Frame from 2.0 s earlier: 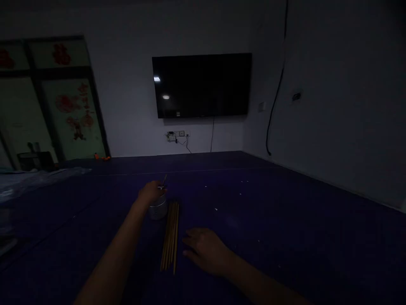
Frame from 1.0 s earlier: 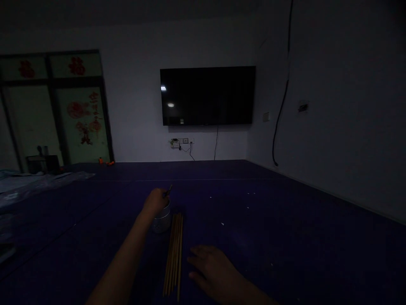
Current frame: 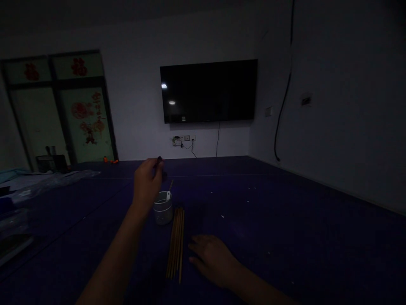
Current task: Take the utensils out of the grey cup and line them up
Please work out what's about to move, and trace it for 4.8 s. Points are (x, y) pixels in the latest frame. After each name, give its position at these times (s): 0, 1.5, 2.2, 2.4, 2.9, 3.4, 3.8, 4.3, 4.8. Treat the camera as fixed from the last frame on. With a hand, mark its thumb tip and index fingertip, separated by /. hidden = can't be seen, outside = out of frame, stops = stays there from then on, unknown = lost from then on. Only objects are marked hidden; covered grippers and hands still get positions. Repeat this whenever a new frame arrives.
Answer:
bundle of wooden chopsticks: (176, 242) (176, 242) (175, 244) (174, 244) (172, 244) (169, 240) (169, 242) (169, 236) (169, 236)
large metal spoon: (160, 167) (193, 236) (198, 236) (198, 236) (199, 238) (199, 239) (199, 239) (195, 232) (194, 233)
left hand: (161, 163)/(164, 163) (188, 216)/(190, 222) (183, 232)/(178, 229) (182, 231)/(177, 229) (180, 230)/(174, 227) (177, 228)/(171, 226) (181, 224)/(173, 222) (196, 234)/(195, 243) (193, 231)/(193, 242)
right hand: (191, 260)/(186, 251) (197, 240)/(198, 246) (201, 237)/(203, 245) (200, 238)/(202, 246) (200, 240)/(202, 247) (200, 241)/(202, 248) (200, 241)/(201, 249) (200, 239)/(200, 247) (197, 245)/(196, 249)

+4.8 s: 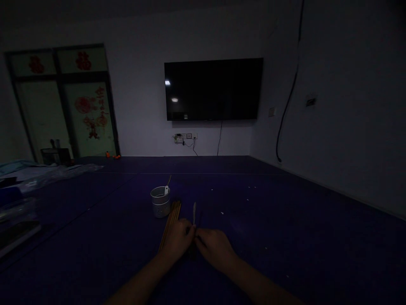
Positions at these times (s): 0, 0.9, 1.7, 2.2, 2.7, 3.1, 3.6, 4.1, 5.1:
large metal spoon: (194, 226) (183, 226) stops
left hand: (193, 225)/(193, 235) (184, 224)/(183, 230) (184, 223)/(179, 230) (183, 222)/(178, 228) (182, 214)/(179, 223) (173, 205)/(174, 198) (167, 203)/(168, 189) (164, 202)/(164, 192) (164, 201)/(162, 200)
right hand: (197, 238)/(195, 242) (189, 257)/(182, 249) (189, 257)/(181, 243) stops

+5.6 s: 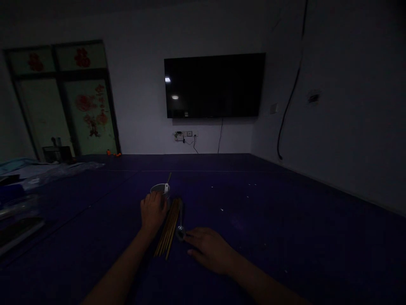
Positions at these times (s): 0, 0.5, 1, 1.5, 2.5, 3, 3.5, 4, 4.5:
grey cup: (161, 197) (160, 196) (160, 195) (162, 195) (171, 196) (163, 197) (162, 198) (158, 200) (158, 200)
white ceramic spoon: (166, 188) (166, 188) (166, 188) (166, 188) (166, 188) (166, 188) (166, 188) (166, 188) (157, 193)
left hand: (164, 200)/(163, 195) (164, 199)/(164, 194) (166, 200)/(166, 194) (168, 201)/(168, 194) (174, 204)/(176, 204) (166, 198)/(168, 197) (167, 197)/(164, 191) (164, 195)/(159, 194) (162, 193)/(159, 196)

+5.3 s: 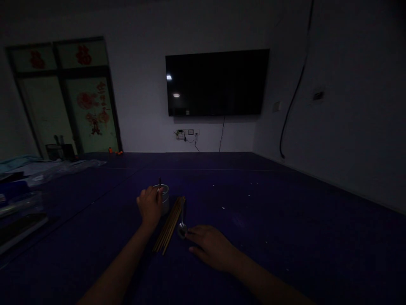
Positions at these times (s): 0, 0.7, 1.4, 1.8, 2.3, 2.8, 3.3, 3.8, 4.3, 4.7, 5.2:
thin metal spoon: (160, 185) (152, 184) (170, 199) (182, 208) (186, 208) (191, 206) (201, 210) (201, 216) (200, 218) (200, 219) (199, 222)
white ceramic spoon: (156, 190) (152, 189) (174, 203) (187, 212) (190, 213) (195, 221) (183, 227) (181, 232) (182, 233) stops
left hand: (162, 190)/(161, 191) (154, 187)/(156, 185) unknown
right hand: (190, 251)/(182, 238) (190, 252)/(181, 238) (190, 239)/(191, 231) (194, 232)/(196, 211) (198, 226)/(193, 216) (203, 220)/(197, 218) (206, 220)/(198, 216) (205, 222)/(199, 229) (203, 224)/(197, 230) (204, 231)/(196, 226) (202, 232)/(194, 230)

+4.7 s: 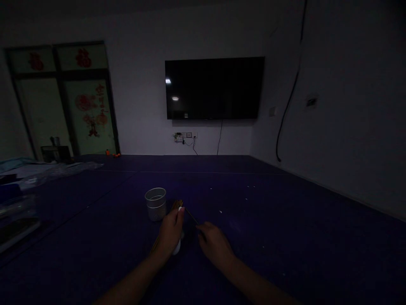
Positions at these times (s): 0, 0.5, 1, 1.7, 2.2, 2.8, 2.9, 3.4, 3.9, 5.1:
thin metal spoon: (196, 223) (195, 226) (193, 226) (191, 226) (191, 226) (189, 229) (188, 229) (187, 227) (187, 227) (186, 217)
white ceramic spoon: (178, 239) (178, 239) (174, 242) (179, 223) (179, 225) (178, 226) (178, 226) (178, 225) (180, 221) (198, 240)
left hand: (184, 208)/(185, 220) (184, 209)/(184, 221) (183, 207)/(184, 219) (182, 228)/(177, 223) (182, 231)/(179, 227) (181, 229)/(178, 228) (181, 229)/(178, 228) (182, 228)/(178, 227) (183, 220)/(181, 221) (201, 241)/(198, 242)
right hand: (201, 235)/(193, 231) (199, 236)/(191, 234) (196, 234)/(190, 240) (195, 239)/(189, 238) (194, 239)/(191, 240) (191, 244)/(186, 243) (191, 245)/(185, 243) (188, 254)/(182, 243) (188, 252)/(184, 243) (190, 255)/(186, 252)

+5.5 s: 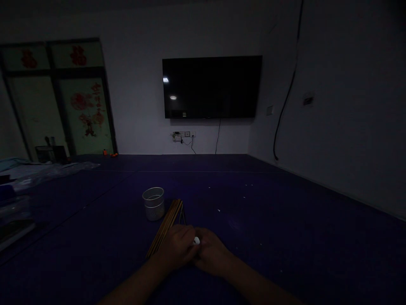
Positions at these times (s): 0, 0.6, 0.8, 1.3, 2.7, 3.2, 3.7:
white ceramic spoon: (196, 241) (193, 232) (190, 222) (184, 214) (187, 220) stops
left hand: (200, 242)/(197, 241) (199, 234)/(194, 236) (194, 226)/(192, 225) (190, 218)/(190, 217) (193, 225)/(191, 237) stops
right hand: (187, 255)/(184, 250) (192, 252)/(186, 251) (191, 246)/(184, 241) (191, 234)/(189, 236) (194, 235)/(187, 216) stops

